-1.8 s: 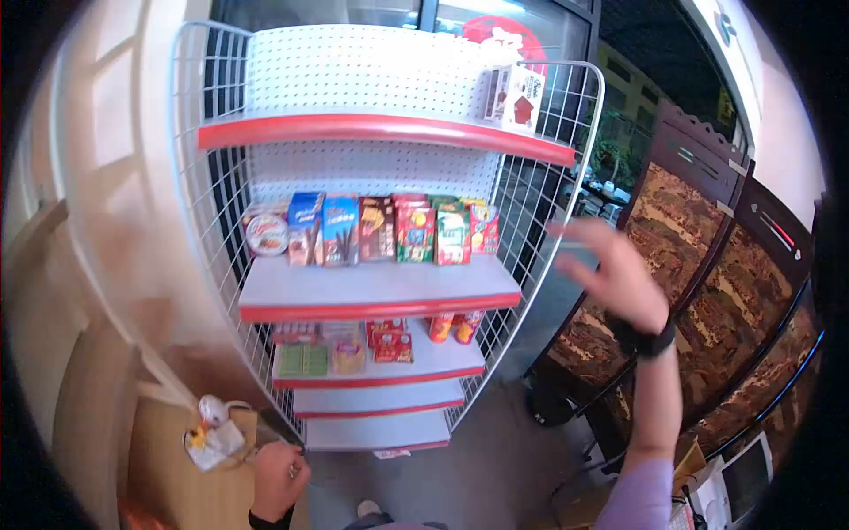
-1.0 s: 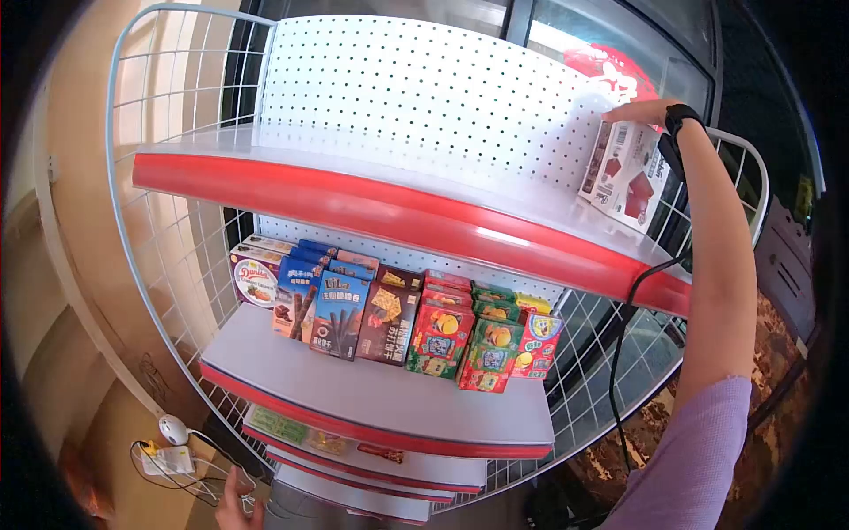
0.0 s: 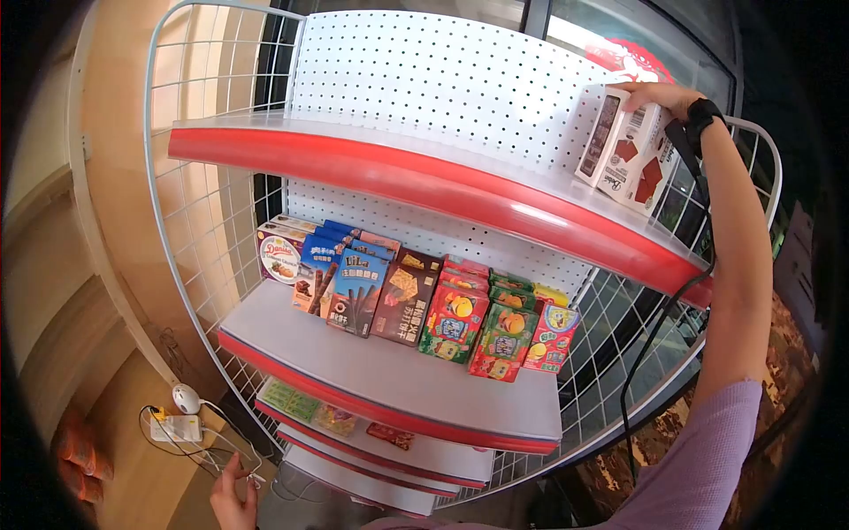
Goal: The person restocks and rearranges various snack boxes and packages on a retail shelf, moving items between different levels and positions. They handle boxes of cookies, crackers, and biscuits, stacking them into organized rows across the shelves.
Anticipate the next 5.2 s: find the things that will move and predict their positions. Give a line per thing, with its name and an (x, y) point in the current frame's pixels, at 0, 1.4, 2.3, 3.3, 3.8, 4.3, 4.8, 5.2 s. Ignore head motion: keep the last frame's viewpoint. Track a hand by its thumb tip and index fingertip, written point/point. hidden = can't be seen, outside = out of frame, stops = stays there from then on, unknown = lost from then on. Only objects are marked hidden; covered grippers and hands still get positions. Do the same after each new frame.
white Bebin brownie crisp boxes: (629, 150) hidden (145, 458) (156, 457) (141, 506) hidden hidden hidden
Danisa cookie boxes: (281, 253) (281, 253) (281, 253) (273, 201) (211, 245) hidden hidden hidden
left hand: (248, 488)/(235, 459) (188, 493)/(115, 438) (157, 502)/(99, 455) (172, 491)/(109, 457) unknown

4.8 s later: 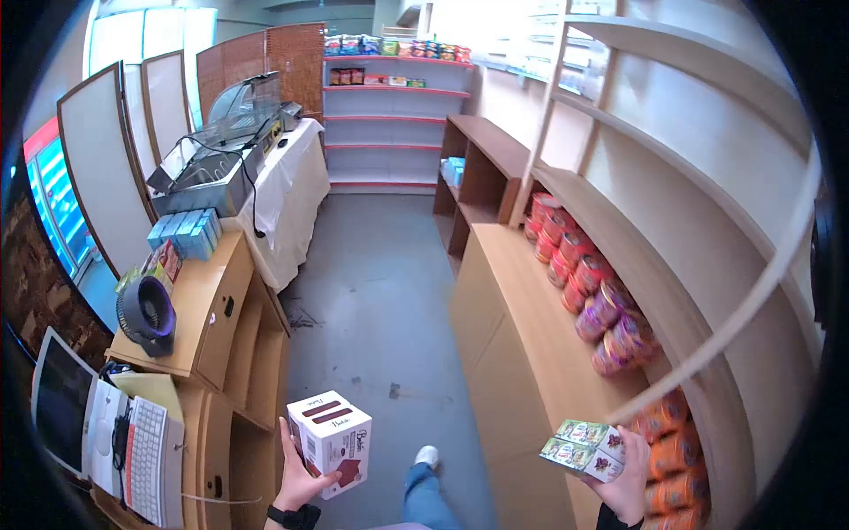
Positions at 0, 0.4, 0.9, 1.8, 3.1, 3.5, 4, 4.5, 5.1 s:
white Bebin brownie crisp boxes: (330, 440) (350, 284) (351, 185) (382, 126) (399, 96) (398, 95) (405, 91) (419, 87) (436, 81)
Danisa cookie boxes: (585, 449) (491, 238) (430, 165) (421, 117) (441, 79) stops
left hand: (343, 475)/(282, 416) (361, 318)/(305, 278) (355, 204)/(326, 176) (386, 131)/(369, 123) (401, 100)/(388, 93) (403, 97)/(388, 92) (410, 94)/(396, 88) (420, 88)/(413, 89) (431, 86)/(423, 82)
right hand: (585, 484)/(623, 434) (510, 267)/(511, 228) (438, 186)/(439, 163) (427, 127)/(427, 117) (442, 81)/(442, 73) (441, 78)/(441, 75) (443, 82)/(442, 78) (431, 81)/(429, 78) (439, 82)/(438, 80)

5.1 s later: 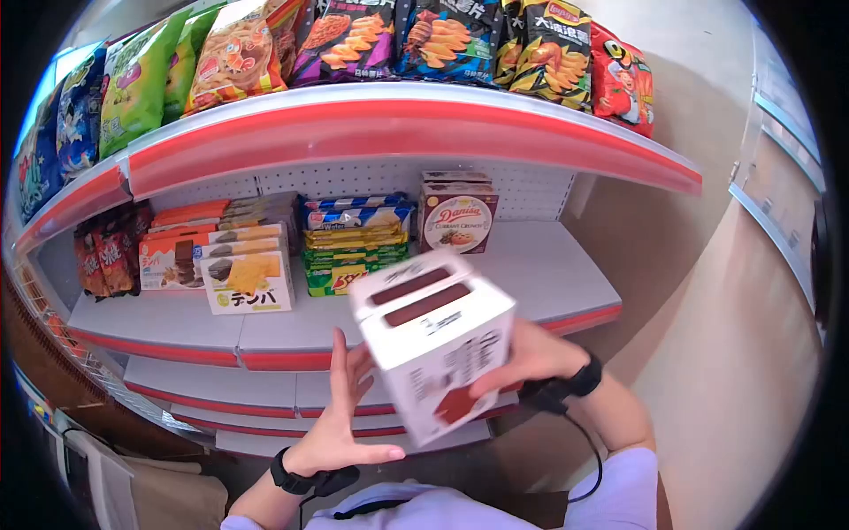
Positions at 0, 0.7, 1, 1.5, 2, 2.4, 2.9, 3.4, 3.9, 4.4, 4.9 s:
white Bebin brownie crisp boxes: (435, 344) (558, 224) (481, 256) (384, 261) (410, 257) (453, 247) (463, 223) (475, 231) (469, 214) (467, 215) (462, 215)
Danisa cookie boxes: (456, 216) (456, 216) (457, 216) (458, 217) (576, 215) (558, 211) (562, 208) (570, 207) stops
left hand: (401, 450)/(334, 335) (442, 327)/(427, 208) (479, 293)/(424, 169) (390, 295)/(305, 202) (413, 292)/(334, 197) (457, 263)/(384, 178) (466, 223)/(411, 172) (470, 241)/(429, 177) (446, 228)/(410, 178) (445, 229)/(401, 183) (463, 225)/(433, 199)
right hand: (472, 395)/(455, 302) (570, 241)/(566, 203) (508, 298)/(501, 206) (469, 218)/(457, 172) (568, 205)/(561, 177) (570, 201)/(566, 187) (547, 205)/(555, 165) (487, 240)/(483, 183) (480, 205)/(477, 178) (477, 205)/(470, 179) (471, 205)/(469, 196)

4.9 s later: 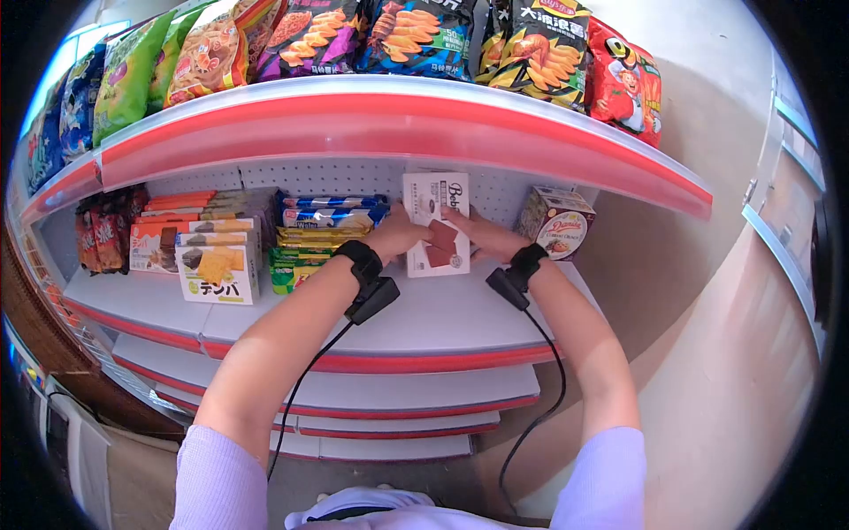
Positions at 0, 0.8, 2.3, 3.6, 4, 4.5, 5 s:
left hand: (436, 233)/(410, 203) (384, 251)/(358, 192) unknown

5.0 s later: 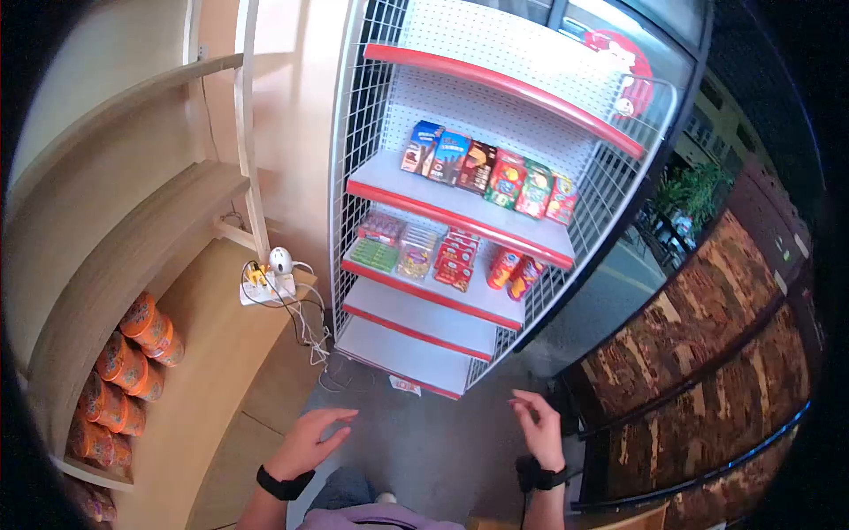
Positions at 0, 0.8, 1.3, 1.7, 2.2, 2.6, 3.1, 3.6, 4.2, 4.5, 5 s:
dark brown soda cracker boxes: (476, 167) (476, 167) (476, 167) (476, 167) (476, 167) (477, 169) (477, 167) (477, 163) (484, 135) (479, 116) (406, 203)
left hand: (348, 433)/(352, 416) (347, 258)/(351, 247) (344, 241)/(343, 237) (332, 231)/(319, 236) (304, 254)/(293, 263) (313, 249)/(303, 258) (324, 245)/(314, 254) (330, 246)/(319, 255) (356, 245)/(345, 251) (355, 247)/(342, 250) (402, 244)/(370, 189)
right hand: (518, 408)/(516, 396) (473, 246)/(469, 239) (530, 182)/(528, 174) (493, 144)/(491, 133) (485, 162)/(484, 144) (483, 161)/(483, 147) (486, 162)/(478, 141) (482, 160)/(473, 140) (489, 144)/(482, 105) (492, 125)/(473, 95) (423, 208)/(401, 158)

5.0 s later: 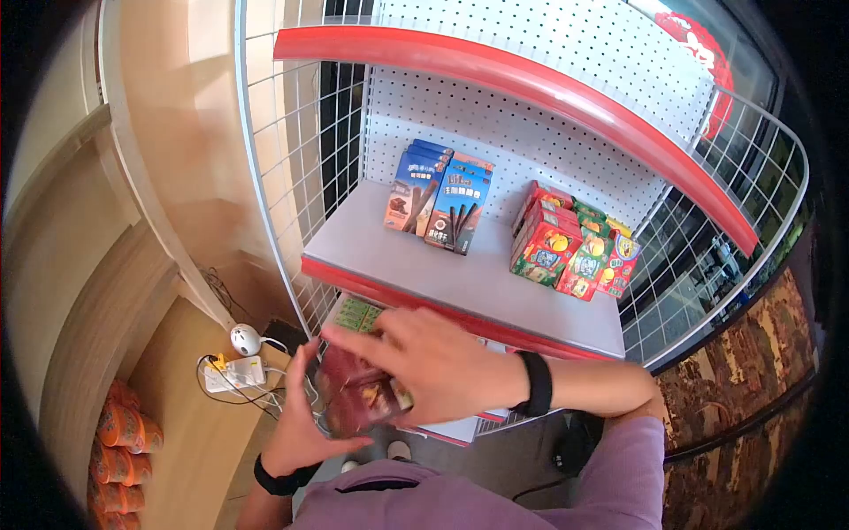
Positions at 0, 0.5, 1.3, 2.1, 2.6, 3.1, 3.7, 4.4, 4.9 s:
dark brown soda cracker boxes: (361, 388) (308, 412) (277, 408) (299, 400) (353, 397) (369, 407) (324, 418) (311, 499) hidden
light blue wafer roll boxes: (458, 205) (458, 205) (458, 205) (458, 205) (458, 205) (458, 205) (457, 206) (465, 297) outside
left hand: (364, 436)/(300, 347) (312, 449)/(284, 375) (269, 434)/(269, 391) (290, 426)/(286, 389) (344, 421)/(323, 382) (359, 421)/(341, 383) (313, 436)/(299, 401) (318, 512)/(242, 489) unknown
right hand: (392, 406)/(336, 322) (316, 419)/(303, 338) (275, 412)/(282, 328) (309, 408)/(308, 315) (370, 400)/(367, 325) (461, 250)/(493, 195) (457, 204)/(476, 191) (475, 333)/(463, 327) outside

